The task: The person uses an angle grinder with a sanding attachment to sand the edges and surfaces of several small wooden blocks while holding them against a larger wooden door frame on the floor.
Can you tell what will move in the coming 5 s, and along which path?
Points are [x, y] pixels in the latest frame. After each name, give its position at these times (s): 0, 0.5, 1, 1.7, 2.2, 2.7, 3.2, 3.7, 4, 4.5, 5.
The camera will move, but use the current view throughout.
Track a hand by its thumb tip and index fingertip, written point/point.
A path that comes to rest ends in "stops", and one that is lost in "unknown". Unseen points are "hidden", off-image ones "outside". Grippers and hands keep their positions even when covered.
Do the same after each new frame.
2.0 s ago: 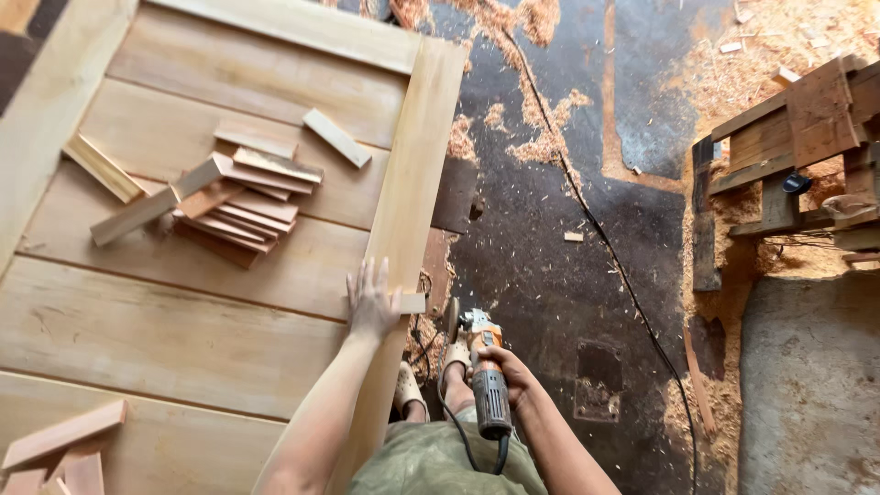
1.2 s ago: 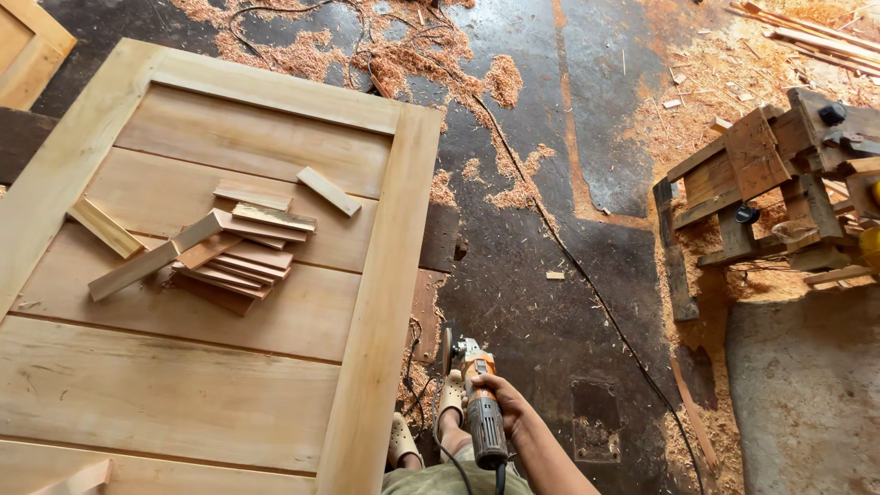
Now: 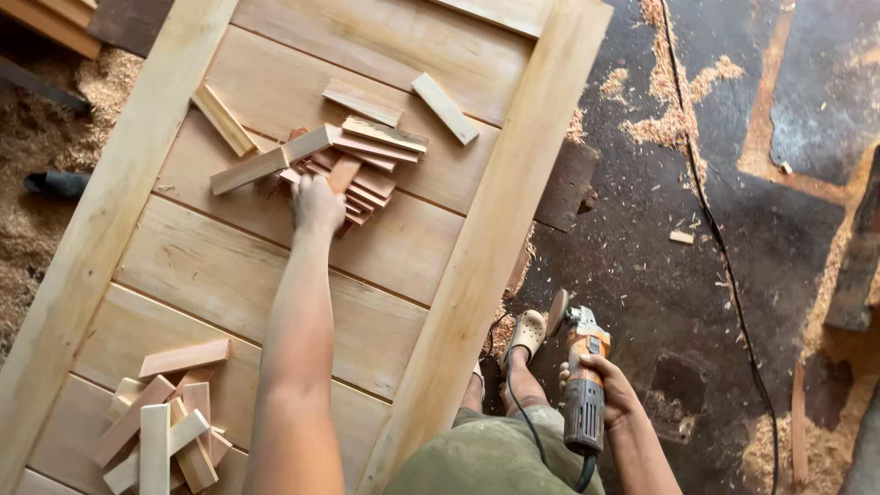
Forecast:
orange and grey angle grinder: [584, 374] [560, 368] [560, 371] [543, 358] [543, 355] [543, 355] [545, 355] [546, 358] [569, 362] [569, 371] [566, 362]
reddish wooden block: [340, 177] [458, 311] [462, 300] [462, 296] [459, 294] [456, 294] [457, 294] [458, 298] [443, 310] [117, 423] [152, 436]
left hand: [338, 198]/[322, 183] [436, 329]/[435, 301] [442, 285]/[437, 258] [472, 262]/[465, 228] [474, 263]/[466, 229] [474, 263]/[467, 230] [474, 263]/[468, 230] [474, 264]/[468, 231] [444, 314]/[448, 287] [170, 417]/[117, 418] [418, 148]/[423, 115]
right hand: [583, 357]/[569, 360] [559, 356]/[547, 359] [559, 355]/[546, 357] [539, 345]/[527, 349] [538, 342]/[528, 343] [539, 341]/[526, 343] [539, 341]/[529, 344] [541, 344]/[529, 343] [563, 350]/[550, 351] [565, 354]/[551, 358] [564, 344]/[548, 349]

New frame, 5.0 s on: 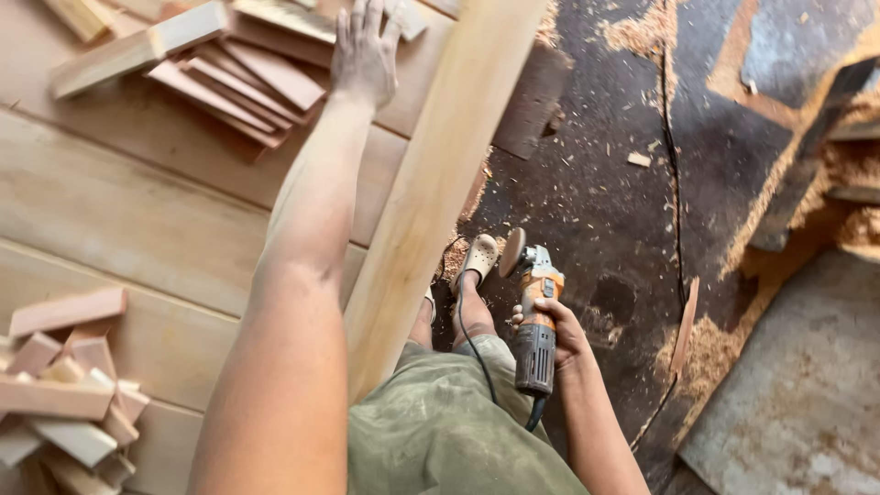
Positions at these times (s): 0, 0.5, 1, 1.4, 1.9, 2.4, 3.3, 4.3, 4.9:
orange and grey angle grinder: [538, 316] [549, 325] [536, 329] [516, 320] [519, 308] [519, 309] [521, 306] [521, 302] [523, 314]
pale cream wooden block: [404, 16] [431, 110] [443, 241] [434, 230] [436, 232] [437, 231] stops
left hand: [389, 48]/outside [452, 123]/[468, 108] [480, 249]/[483, 211] [462, 197]/[452, 156] stops
right hand: [538, 299]/[520, 300] [550, 312]/[535, 312] [539, 316]/[522, 312] [517, 305]/[500, 303] [520, 296]/[503, 292] [516, 297]/[501, 293] [517, 293]/[502, 292] [517, 290]/[505, 287] [522, 304]/[506, 303]

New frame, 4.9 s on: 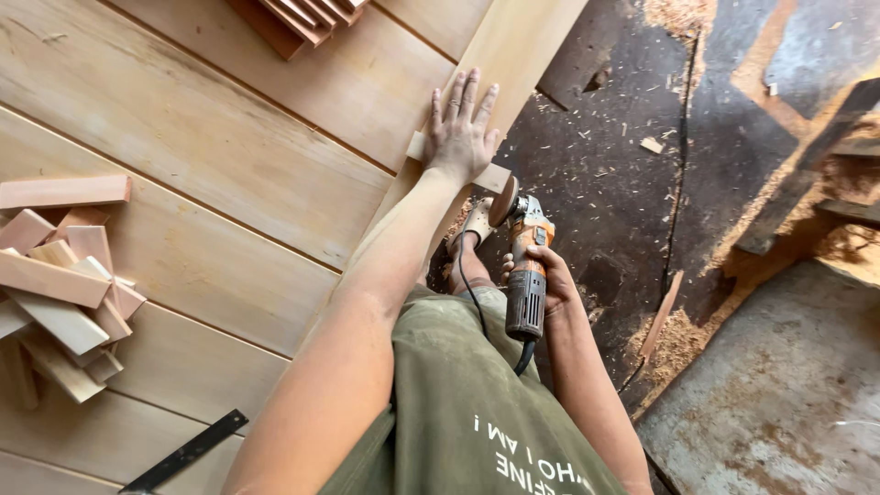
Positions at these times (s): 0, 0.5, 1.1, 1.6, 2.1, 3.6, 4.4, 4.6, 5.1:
orange and grey angle grinder: [528, 263] [539, 279] [535, 274] [556, 277] [548, 272] [535, 290] [528, 265] stops
pale cream wooden block: [459, 162] [317, 161] [13, 249] stops
yellowish grooved wooden block: hidden hidden hidden outside outside [479, 192] [461, 168] stops
left hand: [496, 130]/[494, 86] [316, 190]/[311, 161] [170, 35]/outside outside outside [447, 182]/[475, 145] [497, 134]/[493, 83] stops
right hand: [531, 252]/[511, 251] [539, 264]/[521, 263] [535, 258]/[520, 255] [556, 262]/[540, 264] [552, 259]/[537, 263] [539, 275]/[522, 274] [531, 249]/[514, 245] [532, 250]/[513, 247] [536, 245]/[519, 242]

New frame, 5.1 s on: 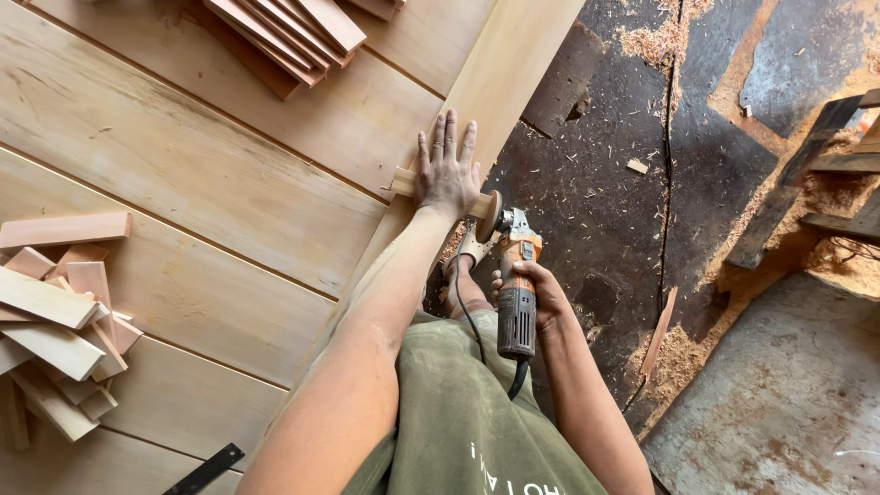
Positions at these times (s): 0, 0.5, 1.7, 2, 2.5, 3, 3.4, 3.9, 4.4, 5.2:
orange and grey angle grinder: [517, 281] [519, 276] [539, 320] [532, 316] [539, 318] [534, 321] [536, 305] [552, 302] [532, 287] [536, 317]
yellowish grooved wooden block: [441, 194] [443, 192] [421, 191] [430, 189] [426, 188] [114, 179] outside stops
long tan wooden block: outside outside outside outside outside outside outside outside [188, 157] [312, 200]
left hand: [477, 164]/[470, 120] [478, 163]/[471, 119] [389, 193]/[363, 170] [400, 194]/[374, 191] [404, 206]/[395, 169] [131, 229]/[101, 225] [126, 123]/[53, 83] outside [222, 170]/[225, 138] [340, 205]/[345, 165]
right hand: [517, 265]/[502, 263] [518, 260]/[503, 260] [543, 304]/[524, 299] [536, 301]/[515, 299] [542, 307]/[522, 303] [538, 304]/[518, 301] [538, 288]/[520, 288] [554, 285]/[537, 285] [533, 274]/[518, 271] [538, 300]/[521, 294]

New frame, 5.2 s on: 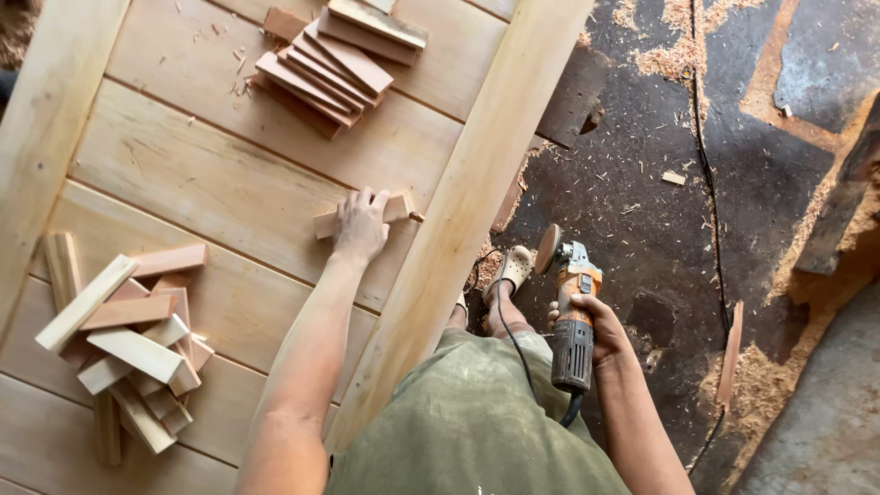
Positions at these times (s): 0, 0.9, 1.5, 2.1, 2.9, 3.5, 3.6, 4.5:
orange and grey angle grinder: [575, 312] [567, 298] [549, 290] [552, 290] [552, 288] [553, 286] [553, 289] [580, 316]
long tan wooden block: [362, 216] [488, 212] [476, 209] [476, 212] [474, 212] [476, 213] [475, 213] [469, 221]
left hand: [385, 222]/[388, 188] [503, 201]/[506, 162] [496, 179]/[489, 141] [497, 180]/[491, 143] [497, 182]/[493, 145] [497, 182]/[493, 144] [497, 183]/[493, 146] [471, 234]/[480, 201]
right hand: [575, 294]/[559, 292] [573, 283]/[553, 289] [550, 274]/[533, 276] [551, 274]/[534, 274] [551, 271]/[536, 274] [552, 271]/[536, 274] [551, 273]/[536, 279] [579, 298]/[560, 302]

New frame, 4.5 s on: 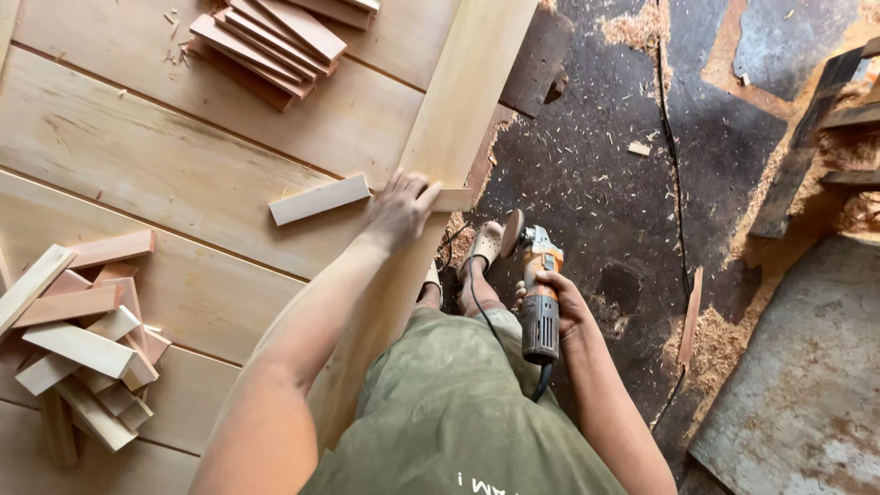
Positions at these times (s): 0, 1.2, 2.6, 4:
orange and grey angle grinder: [540, 292] [531, 281] [520, 261] [525, 258]
long tan wooden block: [426, 199] [171, 277] stops
whitish wooden block: [319, 199] [439, 188] stops
left hand: [430, 213]/[437, 178] [442, 201]/[461, 180] [472, 156]/[458, 116] [472, 155]/[459, 117]
right hand: [539, 274]/[522, 278] [531, 265]/[515, 268] [517, 244]/[503, 247] [523, 242]/[507, 245]

